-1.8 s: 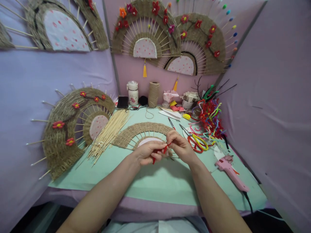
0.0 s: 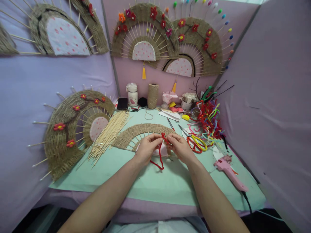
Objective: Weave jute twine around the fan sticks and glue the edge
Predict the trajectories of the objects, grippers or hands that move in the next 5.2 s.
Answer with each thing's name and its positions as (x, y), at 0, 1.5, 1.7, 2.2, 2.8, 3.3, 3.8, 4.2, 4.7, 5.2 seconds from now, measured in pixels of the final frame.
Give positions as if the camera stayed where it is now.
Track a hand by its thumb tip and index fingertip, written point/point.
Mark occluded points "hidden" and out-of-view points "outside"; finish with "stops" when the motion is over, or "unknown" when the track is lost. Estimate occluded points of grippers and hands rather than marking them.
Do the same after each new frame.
red pipe cleaner: (161, 147) (167, 150) (166, 151) (165, 149) (160, 152) (159, 150) (163, 137) stops
right hand: (168, 136)/(167, 141) (163, 141)/(163, 144) (163, 143)/(163, 145) (166, 138)/(164, 137) (165, 137)/(165, 136) (165, 137)/(165, 135) (166, 136)/(167, 136) (166, 137)/(166, 138) stops

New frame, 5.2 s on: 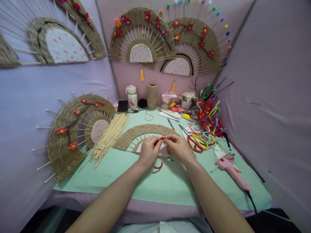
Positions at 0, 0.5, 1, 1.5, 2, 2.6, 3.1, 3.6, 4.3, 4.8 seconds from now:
red pipe cleaner: (162, 139) (152, 150) (160, 140) (161, 142) (161, 142) (162, 142) (162, 141) (160, 153) (159, 149) (160, 148)

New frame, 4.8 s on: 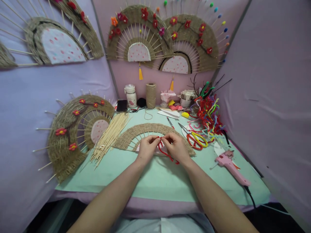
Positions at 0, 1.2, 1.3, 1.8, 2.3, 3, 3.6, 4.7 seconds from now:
red pipe cleaner: (160, 146) (158, 144) (157, 144) (160, 139) (157, 138) (162, 137) (159, 132) (155, 133)
left hand: (160, 138)/(161, 139) (158, 137)/(158, 136) (157, 136)/(157, 136) (155, 136)/(157, 135) (154, 134)/(154, 135) (161, 142)/(160, 141) (161, 138)/(159, 137) (162, 139)/(160, 140)
right hand: (163, 138)/(163, 141) (162, 138)/(162, 146) (159, 143)/(162, 151) (161, 145)/(162, 149) (164, 141)/(162, 143) (170, 133)/(168, 136) (168, 135)/(165, 133) (164, 138)/(162, 138)

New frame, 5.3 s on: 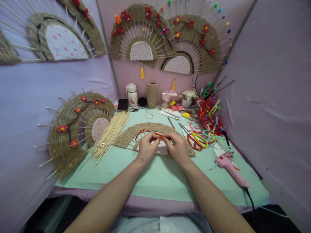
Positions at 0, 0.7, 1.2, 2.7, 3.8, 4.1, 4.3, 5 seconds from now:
red pipe cleaner: (155, 133) (156, 134) (158, 136) (158, 137) (158, 134) (163, 132) stops
left hand: (160, 138)/(160, 139) (159, 139)/(161, 140) (161, 143)/(164, 145) (160, 140)/(158, 140) (164, 139)/(160, 139) (162, 141)/(162, 138) (161, 139)/(161, 135) (161, 138)/(159, 133)
right hand: (164, 137)/(162, 138) (164, 138)/(163, 141) (165, 140)/(166, 144) (165, 136)/(164, 140) (169, 132)/(165, 137) (168, 136)/(165, 134) (165, 138)/(163, 136) (167, 135)/(165, 135)

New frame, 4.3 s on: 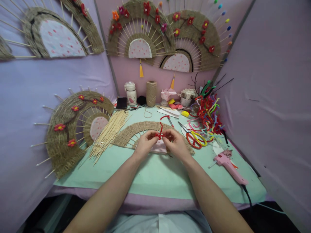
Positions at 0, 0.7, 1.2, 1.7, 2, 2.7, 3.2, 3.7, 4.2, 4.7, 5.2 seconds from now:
red pipe cleaner: (161, 131) (162, 132) (162, 132) (163, 135) (163, 136) (164, 134) (165, 136) (158, 136) (159, 139) (156, 136) (161, 132)
left hand: (160, 138)/(160, 134) (160, 136)/(158, 132) (161, 135)/(159, 134) (165, 140)/(162, 139) (166, 140)/(165, 137) (166, 139)/(163, 135) (165, 139)/(163, 137) (163, 137)/(161, 137) (165, 141)/(161, 138) (161, 136)/(160, 139) (164, 138)/(162, 137)

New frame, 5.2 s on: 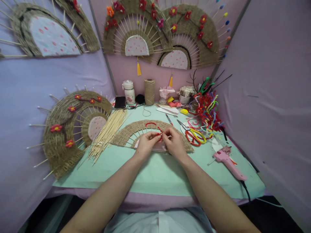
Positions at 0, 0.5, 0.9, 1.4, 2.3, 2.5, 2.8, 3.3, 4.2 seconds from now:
red pipe cleaner: (159, 131) (159, 137) (158, 135) (158, 137) (158, 137) (158, 137) (157, 137) (157, 138) (157, 134)

